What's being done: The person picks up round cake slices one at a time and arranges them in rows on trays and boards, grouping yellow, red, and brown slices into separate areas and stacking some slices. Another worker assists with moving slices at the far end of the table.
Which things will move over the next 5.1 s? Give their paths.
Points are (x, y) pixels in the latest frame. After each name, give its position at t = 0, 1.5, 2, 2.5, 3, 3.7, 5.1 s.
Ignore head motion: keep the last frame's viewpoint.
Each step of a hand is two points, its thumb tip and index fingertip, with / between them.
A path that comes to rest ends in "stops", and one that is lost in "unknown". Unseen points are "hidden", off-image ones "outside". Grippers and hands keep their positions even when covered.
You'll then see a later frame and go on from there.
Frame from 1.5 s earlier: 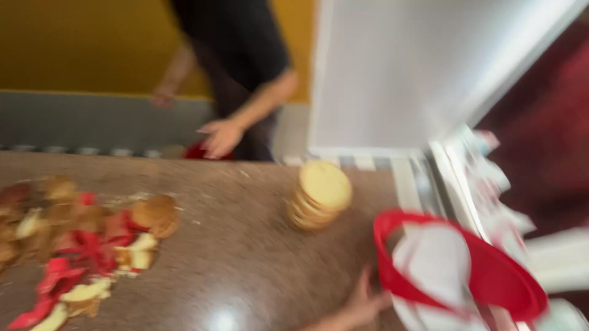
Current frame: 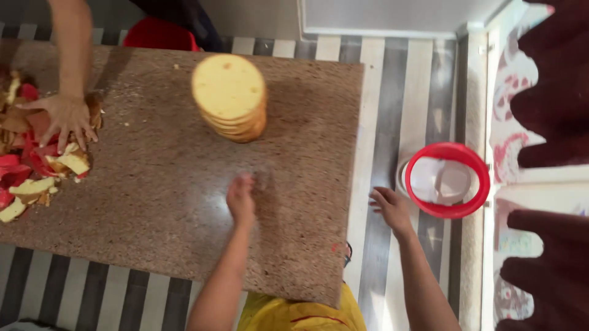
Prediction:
round yellow cake slice: (228, 87) (322, 315) outside (254, 289) (259, 286) stops
round yellow cake slice: hidden hidden hidden (344, 310) (343, 302) (207, 265) (207, 277)
round yellow cake slice: hidden hidden hidden hidden hidden (339, 301) (155, 276)
left hand: (249, 175)/(251, 173) (275, 275)/(280, 258) (304, 306)/(307, 284) (255, 276)/(243, 252) (263, 280)/(240, 258) (197, 272)/(185, 255) (147, 282)/(131, 270)
right hand: (378, 191)/(377, 188) (373, 279)/(363, 262) (348, 323)/(369, 302) (369, 330)/(392, 317) (357, 310)/(371, 294) (353, 311)/(385, 303) (356, 311)/(395, 304)

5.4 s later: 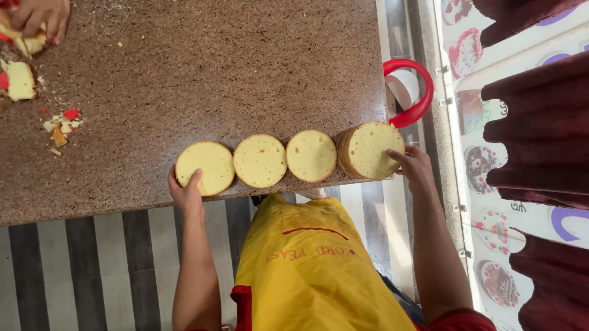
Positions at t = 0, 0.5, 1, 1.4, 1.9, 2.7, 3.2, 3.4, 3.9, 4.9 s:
round yellow cake slice: (311, 155) (311, 155) (311, 155) (311, 155) (311, 155) (311, 155) (312, 157) (311, 155) (301, 102) (304, 101)
round yellow cake slice: (375, 150) (358, 141) (131, 188) (142, 183) (144, 184) (139, 183) stops
short stack of yellow cake slices: hidden (363, 146) (363, 146) (364, 150) (375, 95) outside hidden hidden hidden hidden
round yellow cake slice: hidden hidden hidden hidden (353, 159) (353, 159) (354, 160) (357, 161) (352, 107) (350, 106)
left hand: (197, 170)/(173, 164) (240, 166)/(227, 154) (129, 194)/(102, 199) (141, 185)/(121, 182) (150, 185)/(119, 188) (306, 158)/(305, 142) (310, 155)/(310, 140) (308, 158)/(304, 140) (291, 100)/(282, 93) (292, 114)/(270, 98)
right hand: (390, 150)/(395, 147) (373, 148)/(360, 144) (386, 151)/(403, 139) (376, 153)/(380, 154) (388, 108)/(382, 106) (362, 37)/(364, 31) (360, 155)/(361, 136) (366, 151)/(369, 140) (364, 98)/(369, 88) (351, 155)/(353, 132)

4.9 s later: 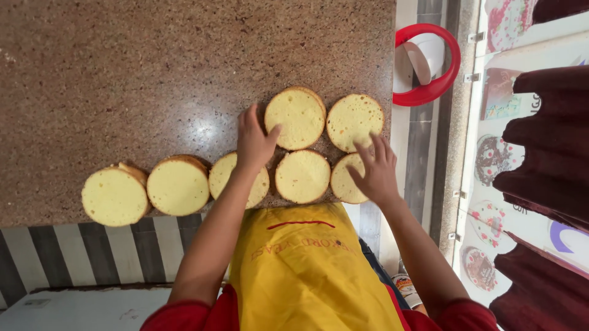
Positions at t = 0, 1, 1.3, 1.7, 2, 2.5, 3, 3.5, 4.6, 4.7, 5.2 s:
round yellow cake slice: (294, 118) (287, 128) stops
round yellow cake slice: (238, 180) (238, 187) (237, 187) (226, 120) (234, 125) (223, 137) stops
round yellow cake slice: (178, 187) (178, 187) (178, 187) (178, 187) (178, 187) (182, 191) (160, 122) (173, 144) stops
round yellow cake slice: (114, 196) (114, 196) (114, 196) (114, 196) (114, 196) (114, 196) (114, 196) (114, 196) (111, 139) (116, 139) (93, 156)
round yellow cake slice: hidden hidden hidden hidden hidden hidden hidden hidden (135, 168) (138, 169) (132, 180)
left hand: (281, 126)/(255, 106) (241, 176)/(242, 163) (241, 167)/(246, 150) (215, 119)/(214, 103) (221, 122)/(211, 104) (172, 192)/(177, 161) (162, 118)/(145, 100) (156, 157)/(149, 142) (104, 136)/(95, 130) (112, 139)/(106, 132) (116, 187)/(103, 189)
right hand: (346, 174)/(351, 148) (329, 181)/(343, 164) (303, 199)/(315, 184) (247, 205)/(249, 186) (231, 216)/(221, 192) (237, 207)/(234, 185) (251, 201)/(255, 182) (195, 218)/(179, 202) (233, 217)/(231, 196) (230, 218)/(228, 196) (120, 147)/(110, 120)

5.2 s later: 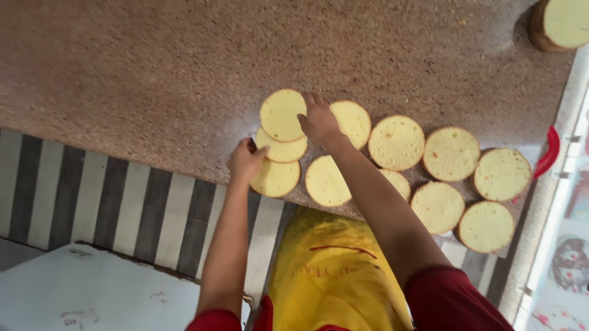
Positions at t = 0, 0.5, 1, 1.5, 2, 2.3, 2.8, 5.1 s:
round yellow cake slice: (283, 115) (302, 106) (283, 118) (285, 123) (280, 117) (278, 117) (272, 110) hidden
round yellow cake slice: (281, 147) (296, 137) (289, 125) (282, 112) (286, 124) (289, 131) (293, 143) hidden
small yellow cake scrap: hidden (290, 79) (290, 79) (291, 88) (322, 108) (322, 111) hidden hidden
left hand: (266, 148)/(253, 145) (279, 121)/(272, 105) (263, 119)/(267, 120) (280, 131)/(275, 123) (274, 128)/(272, 118) (281, 122)/(273, 117) (278, 115)/(268, 101) outside
right hand: (300, 116)/(304, 92) (324, 98)/(325, 93) (308, 105)/(310, 99) (295, 83)/(276, 71) (315, 95)/(319, 99) (314, 105)/(316, 100) (308, 101)/(314, 102) (122, 67)/(139, 70)

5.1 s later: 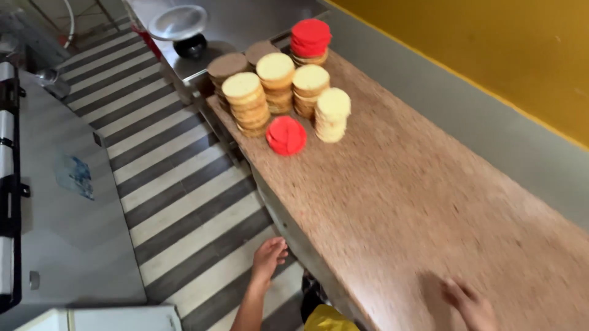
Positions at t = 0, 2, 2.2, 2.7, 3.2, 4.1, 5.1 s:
round yellow cake slice: (242, 87) (344, 214) (358, 294) outside outside outside outside
left hand: (280, 241)/(283, 239) (321, 215)/(346, 214) (348, 269)/(381, 280) outside outside outside outside
right hand: (450, 279)/(450, 283) (382, 274)/(382, 259) outside outside outside outside outside

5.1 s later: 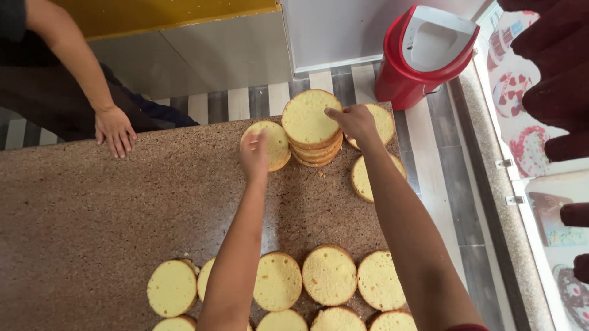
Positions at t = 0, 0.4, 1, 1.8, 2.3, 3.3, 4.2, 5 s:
round yellow cake slice: (311, 117) (273, 129) (222, 145) (212, 143) stops
round yellow cake slice: hidden (313, 108) (321, 121) (252, 154) (185, 144) (169, 150) stops
short stack of yellow cake slices: hidden hidden hidden (323, 126) (332, 127) (286, 166) (113, 150) (123, 155)
round yellow cake slice: hidden hidden hidden hidden hidden (328, 135) (328, 135) (327, 196)
left hand: (261, 131)/(244, 134) (264, 134)/(259, 133) (223, 149)/(199, 149) (246, 157)/(232, 144) (183, 149)/(164, 147) (237, 189)/(236, 175) (142, 163)/(113, 163) (265, 155)/(250, 158)
right hand: (327, 110)/(339, 120) (290, 124)/(307, 117) (329, 119)/(345, 122) (285, 157)/(293, 147) (347, 126)/(361, 131) (304, 167)/(308, 155) (338, 178)/(342, 174) (339, 213)/(348, 212)

